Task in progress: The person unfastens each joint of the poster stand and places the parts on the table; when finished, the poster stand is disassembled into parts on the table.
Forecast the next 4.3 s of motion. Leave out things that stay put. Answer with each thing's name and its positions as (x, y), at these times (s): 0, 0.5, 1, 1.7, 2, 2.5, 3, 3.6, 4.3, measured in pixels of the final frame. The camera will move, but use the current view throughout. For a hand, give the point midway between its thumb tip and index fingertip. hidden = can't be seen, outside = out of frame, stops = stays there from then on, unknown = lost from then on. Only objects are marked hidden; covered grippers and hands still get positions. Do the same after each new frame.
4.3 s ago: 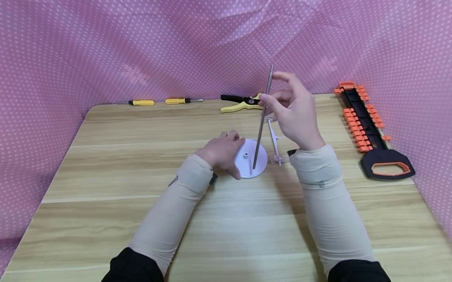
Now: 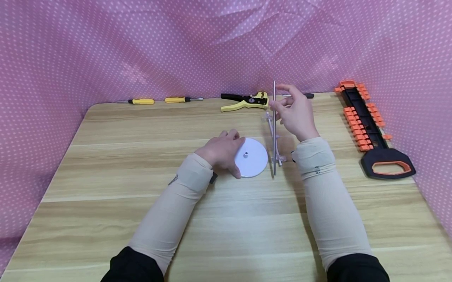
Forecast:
thin silver metal rod: (275, 129) (275, 131) (275, 133) (273, 136) (273, 139) (274, 143) (274, 148) (274, 152) (273, 154)
right hand: (269, 94) (269, 96) (269, 100) (268, 106) (268, 107) (268, 111) (266, 116) (264, 123) (264, 125)

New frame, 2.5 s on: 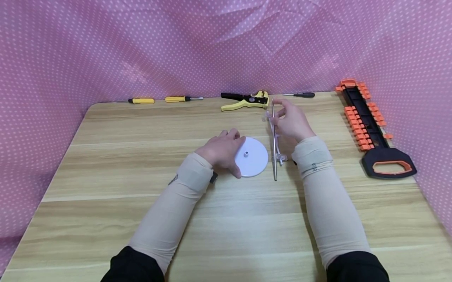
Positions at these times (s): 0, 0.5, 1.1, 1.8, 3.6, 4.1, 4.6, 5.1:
thin silver metal rod: (274, 143) (274, 147) (274, 152) (273, 154) stops
right hand: (269, 110) (267, 115) (265, 122) (264, 124) stops

